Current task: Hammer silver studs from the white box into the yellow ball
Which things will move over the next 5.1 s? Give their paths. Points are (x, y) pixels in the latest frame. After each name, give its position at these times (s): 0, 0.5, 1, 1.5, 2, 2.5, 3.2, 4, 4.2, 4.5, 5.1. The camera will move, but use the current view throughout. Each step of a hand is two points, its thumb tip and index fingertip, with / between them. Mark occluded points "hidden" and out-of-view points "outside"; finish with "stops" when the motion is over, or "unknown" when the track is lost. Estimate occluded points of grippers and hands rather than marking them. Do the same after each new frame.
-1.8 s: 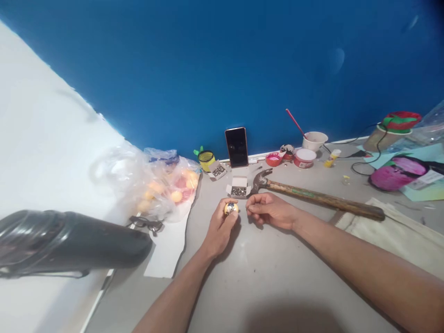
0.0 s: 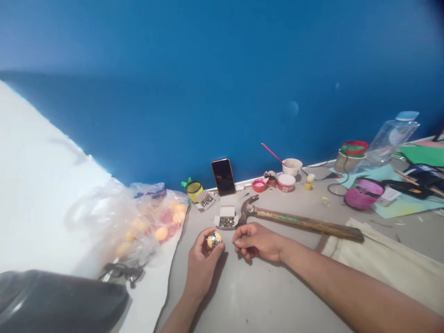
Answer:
yellow ball with silver studs: (214, 240) (211, 239) (213, 242) (215, 243) (220, 250) (225, 252) stops
silver stud: (234, 243) (233, 242) (233, 245) (234, 245) (234, 245) (235, 245) (231, 253) stops
left hand: (223, 241)/(216, 231) (221, 241)/(214, 231) (223, 243)/(217, 234) (225, 244)/(220, 238) (230, 251)/(226, 241) (236, 252)/(230, 248) (238, 252)/(230, 254) stops
right hand: (233, 245)/(235, 243) (233, 246)/(235, 243) (233, 247)/(235, 244) (232, 247)/(234, 245) (234, 247)/(235, 244) (235, 243)/(237, 241) (231, 257)/(233, 253) stops

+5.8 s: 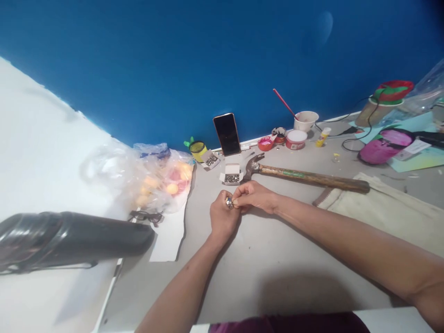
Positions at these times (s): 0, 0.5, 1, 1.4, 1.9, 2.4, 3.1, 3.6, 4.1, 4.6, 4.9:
yellow ball with silver studs: (230, 202) (228, 202) (226, 200) (217, 198) (219, 199) (218, 200) (221, 203) (218, 200) (220, 197) stops
wooden-handled claw hammer: (302, 177) (302, 177) (302, 177) (303, 177) (288, 173) (269, 178) (272, 182) (274, 179) (298, 167) (308, 175) (307, 175)
left hand: (238, 200)/(232, 205) (236, 201)/(230, 204) (237, 199)/(230, 202) (228, 199)/(221, 194) (229, 200)/(224, 196) (230, 200)/(225, 199) (231, 203)/(227, 203) (229, 203)/(224, 196) (231, 201)/(225, 191) (233, 200)/(227, 193) (233, 201)/(228, 188)
right hand: (234, 206)/(234, 204) (232, 205)/(234, 204) (230, 201)/(234, 199) (262, 173)/(268, 168) (254, 168)/(257, 161) (243, 181)/(247, 182) (244, 182)/(243, 177) (245, 180)/(244, 172) (260, 163)/(258, 153) (267, 166)/(267, 161) (267, 166)/(268, 163)

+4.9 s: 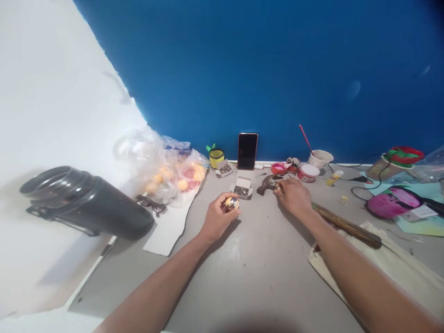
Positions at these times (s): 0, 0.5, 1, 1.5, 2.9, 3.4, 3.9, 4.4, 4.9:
yellow ball with silver studs: (232, 203) (238, 203) (241, 208) (243, 204) (241, 204) (242, 204) (228, 192) (225, 192) (231, 185)
left hand: (241, 212)/(238, 198) (246, 210)/(243, 198) (249, 216)/(247, 199) (247, 212)/(248, 199) (246, 212)/(244, 196) (244, 210)/(244, 196) (229, 194)/(228, 187) (229, 196)/(223, 185) (237, 191)/(230, 179)
right hand: (277, 189)/(278, 187) (257, 199)/(254, 188) (244, 214)/(238, 202) (244, 212)/(239, 200) (246, 204)/(243, 202) (243, 209)/(239, 207) (256, 197)/(251, 196) (246, 186)/(242, 187) (243, 190)/(241, 188)

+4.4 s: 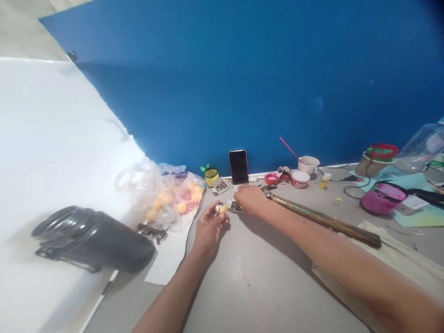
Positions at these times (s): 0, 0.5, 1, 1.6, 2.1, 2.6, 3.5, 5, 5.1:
yellow ball with silver studs: (221, 209) (226, 202) (222, 203) (231, 217) (227, 217) (234, 219) (232, 222) (236, 227) (236, 228)
silver stud: hidden hidden hidden (242, 213) (240, 217) (241, 211) (237, 220) (237, 226) (237, 226)
left hand: (225, 213)/(219, 202) (232, 207)/(224, 196) (229, 205)/(221, 199) (242, 213)/(237, 214) (241, 215)/(240, 220) (236, 211)/(240, 214) (242, 223)/(239, 219) (243, 228)/(240, 229) (242, 229)/(239, 229)
right hand: (241, 200)/(239, 202) (240, 204)/(238, 203) (240, 203)/(239, 204) (246, 211)/(245, 215) (244, 216)/(244, 219) (242, 211)/(242, 213) (236, 221)/(240, 222) (235, 227)/(240, 228) (235, 228)/(240, 229)

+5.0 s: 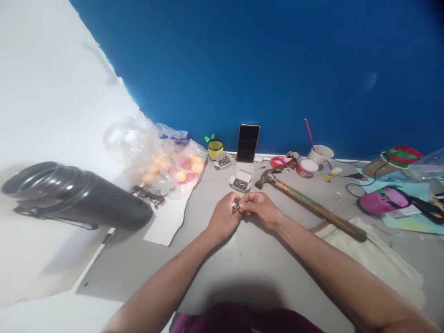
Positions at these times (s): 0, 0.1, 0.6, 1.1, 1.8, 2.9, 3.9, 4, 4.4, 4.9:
yellow ball with silver studs: (237, 205) (237, 206) (236, 206) (229, 199) (230, 200) (228, 188) (225, 184) stops
wooden-handled claw hammer: (310, 204) (310, 204) (310, 204) (311, 204) (288, 200) (321, 207) (319, 213) stops
left hand: (243, 208)/(240, 208) (242, 208)/(240, 208) (245, 208)/(240, 208) (238, 205)/(236, 194) (238, 204)/(236, 195) (234, 192)/(231, 180) (225, 186)/(227, 181) (225, 185)/(228, 181) (222, 183)/(227, 185) (223, 186)/(225, 179)
right hand: (238, 207)/(241, 208) (237, 208)/(241, 208) (238, 208)/(242, 208) (275, 184)/(280, 182) (257, 190)/(258, 190) (277, 182)/(276, 180) (246, 182)/(243, 184) (245, 183)/(242, 184) (242, 184)/(241, 186) (241, 181)/(241, 184)

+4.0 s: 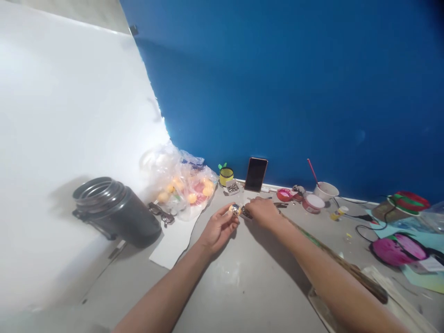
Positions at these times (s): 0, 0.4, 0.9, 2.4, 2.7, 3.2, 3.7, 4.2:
yellow ball with silver studs: (234, 209) (234, 211) (234, 211) (239, 220) (239, 224) (240, 229) stops
silver stud: hidden hidden hidden (255, 221) (251, 225) (247, 231) stops
left hand: (235, 211)/(237, 207) (232, 208)/(236, 211) (233, 212)/(234, 205) (245, 226)/(245, 214) (250, 232)/(244, 219) (251, 237)/(247, 226) (251, 238)/(246, 230) (251, 239)/(247, 231)
right hand: (253, 211)/(249, 212) (249, 212)/(248, 214) (249, 209)/(249, 212) (255, 218)/(257, 222) (253, 226)/(252, 224) (247, 231)/(248, 231) stops

